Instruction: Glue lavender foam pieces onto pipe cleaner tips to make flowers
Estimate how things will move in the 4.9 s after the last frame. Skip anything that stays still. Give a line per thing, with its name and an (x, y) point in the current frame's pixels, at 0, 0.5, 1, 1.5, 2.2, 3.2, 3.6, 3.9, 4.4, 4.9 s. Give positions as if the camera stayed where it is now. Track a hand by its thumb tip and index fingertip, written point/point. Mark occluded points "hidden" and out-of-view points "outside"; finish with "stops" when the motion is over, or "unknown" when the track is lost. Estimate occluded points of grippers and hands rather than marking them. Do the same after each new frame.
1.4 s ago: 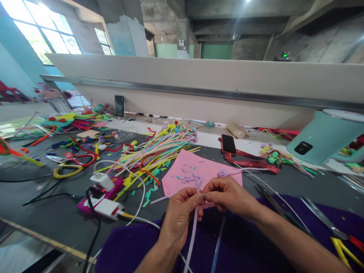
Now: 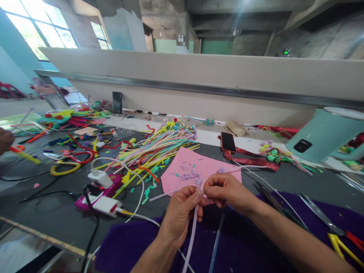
lavender pipe cleaner with partial flower: (194, 226) (191, 228) (197, 232) (196, 217) (206, 226) (206, 227) (205, 227) (206, 227) (195, 222) (199, 225)
blue hot glue gun: (223, 215) (223, 215) (232, 204) (257, 180) (256, 221) hidden hidden hidden (237, 200) (221, 199)
left hand: (202, 192)/(202, 198) (200, 189)/(198, 195) (200, 192)/(199, 198) (200, 193)/(199, 203) (209, 198)/(206, 207) (211, 199)/(207, 208) (210, 198)/(207, 206) (211, 199)/(207, 208) (198, 191)/(197, 200) (208, 197)/(206, 211)
right hand: (206, 193)/(207, 195) (214, 184)/(213, 191) (243, 215)/(242, 208) (263, 186)/(248, 185) (266, 256)/(247, 240) unknown

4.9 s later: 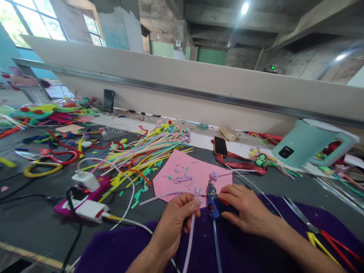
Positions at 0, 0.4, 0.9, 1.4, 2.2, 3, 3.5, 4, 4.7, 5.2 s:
lavender pipe cleaner with partial flower: (192, 228) (196, 227) (197, 224) (197, 221) (197, 221) (193, 224) (191, 232) (194, 236) stops
finished lavender flower on stem: (222, 175) (221, 175) (224, 161) (231, 164) (230, 168) stops
small lavender foam piece: hidden hidden hidden hidden hidden (201, 201) (213, 201) (215, 206) stops
left hand: (201, 200)/(198, 214) (204, 204)/(201, 215) (204, 203)/(200, 214) (205, 203)/(201, 214) (205, 203)/(200, 214) (199, 200)/(198, 209) (209, 211)/(203, 220) (211, 217)/(206, 225) (211, 218)/(207, 226) (211, 214)/(205, 223)
right hand: (225, 214)/(218, 201) (231, 173)/(227, 173) (229, 162)/(227, 163) (235, 164)/(232, 164) (236, 166)/(234, 166) (204, 205)/(204, 206) (217, 200)/(217, 203) (218, 203)/(219, 209) (216, 209)/(218, 212) (219, 207)/(218, 208)

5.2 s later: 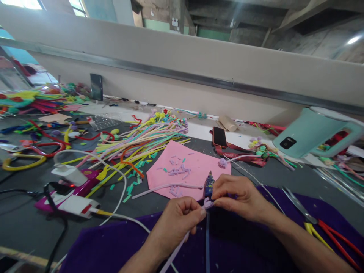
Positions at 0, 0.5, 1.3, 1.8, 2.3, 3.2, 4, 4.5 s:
lavender pipe cleaner with partial flower: (187, 237) (181, 231) (188, 226) (189, 228) (190, 227) (187, 229) (187, 227) (189, 222)
left hand: (207, 210)/(200, 219) (202, 206)/(202, 219) (204, 203)/(201, 212) (205, 204)/(200, 218) (206, 205)/(202, 218) (204, 198)/(205, 216) (203, 203)/(200, 209) (203, 205)/(202, 211)
right hand: (216, 204)/(214, 205) (212, 213)/(203, 194) (208, 213)/(202, 192) (208, 212)/(203, 201) (208, 211)/(203, 200) (208, 217)/(203, 200) (205, 203)/(206, 204) (206, 201)/(208, 204)

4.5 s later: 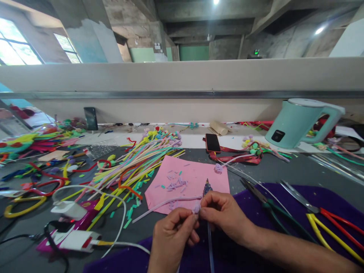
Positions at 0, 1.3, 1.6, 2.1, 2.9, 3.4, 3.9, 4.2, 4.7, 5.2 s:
lavender pipe cleaner with partial flower: (187, 237) (186, 237) (187, 239) (188, 239) (181, 228) (188, 228) (189, 232) (172, 237) (162, 252) (158, 247)
left hand: (199, 216)/(198, 223) (196, 212)/(197, 222) (198, 213)/(199, 223) (199, 215)/(200, 225) (181, 201)/(190, 201) (187, 205)/(192, 207) (190, 207)/(193, 211) (176, 203)/(176, 207) (167, 210)/(169, 215) (164, 211)/(166, 214)
right hand: (200, 212)/(203, 214) (198, 213)/(201, 214) (198, 212)/(203, 213) (198, 212)/(203, 214) (182, 238)/(176, 239) (187, 235)/(193, 241) (190, 236)/(196, 249) (196, 226)/(199, 233) (202, 206)/(202, 212) (178, 172)/(179, 168)

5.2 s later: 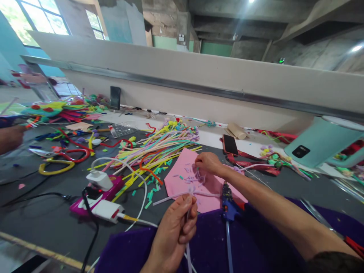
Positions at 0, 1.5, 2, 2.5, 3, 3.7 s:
lavender pipe cleaner with partial flower: (188, 231) (212, 225) (212, 228) (213, 232) (213, 232) (212, 236)
small lavender foam piece: hidden (220, 193) (221, 202) (221, 201) (222, 201) hidden
left hand: (193, 199)/(195, 202) (221, 200)/(219, 206) (218, 200)/(218, 210) (221, 201)/(222, 212) (220, 201)/(221, 212) (219, 199)/(218, 211)
right hand: (197, 165)/(196, 161) (224, 201)/(220, 192) (225, 203)/(223, 206) (224, 204)/(225, 206) (225, 203)/(225, 205) (247, 199)/(243, 199)

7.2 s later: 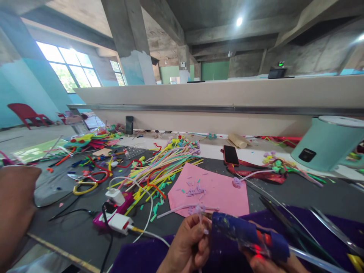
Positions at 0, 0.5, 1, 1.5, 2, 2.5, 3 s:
blue hot glue gun: hidden hidden hidden (232, 210) (223, 208) stops
small lavender foam piece: (205, 231) (206, 230) (202, 223) (197, 217) (204, 217) (210, 217) (224, 209)
left hand: (203, 226)/(205, 231) (203, 225)/(206, 229) (201, 217)/(201, 226) (198, 214)/(194, 225) (209, 212)/(206, 225) (209, 214)/(209, 223) (215, 218)/(220, 231)

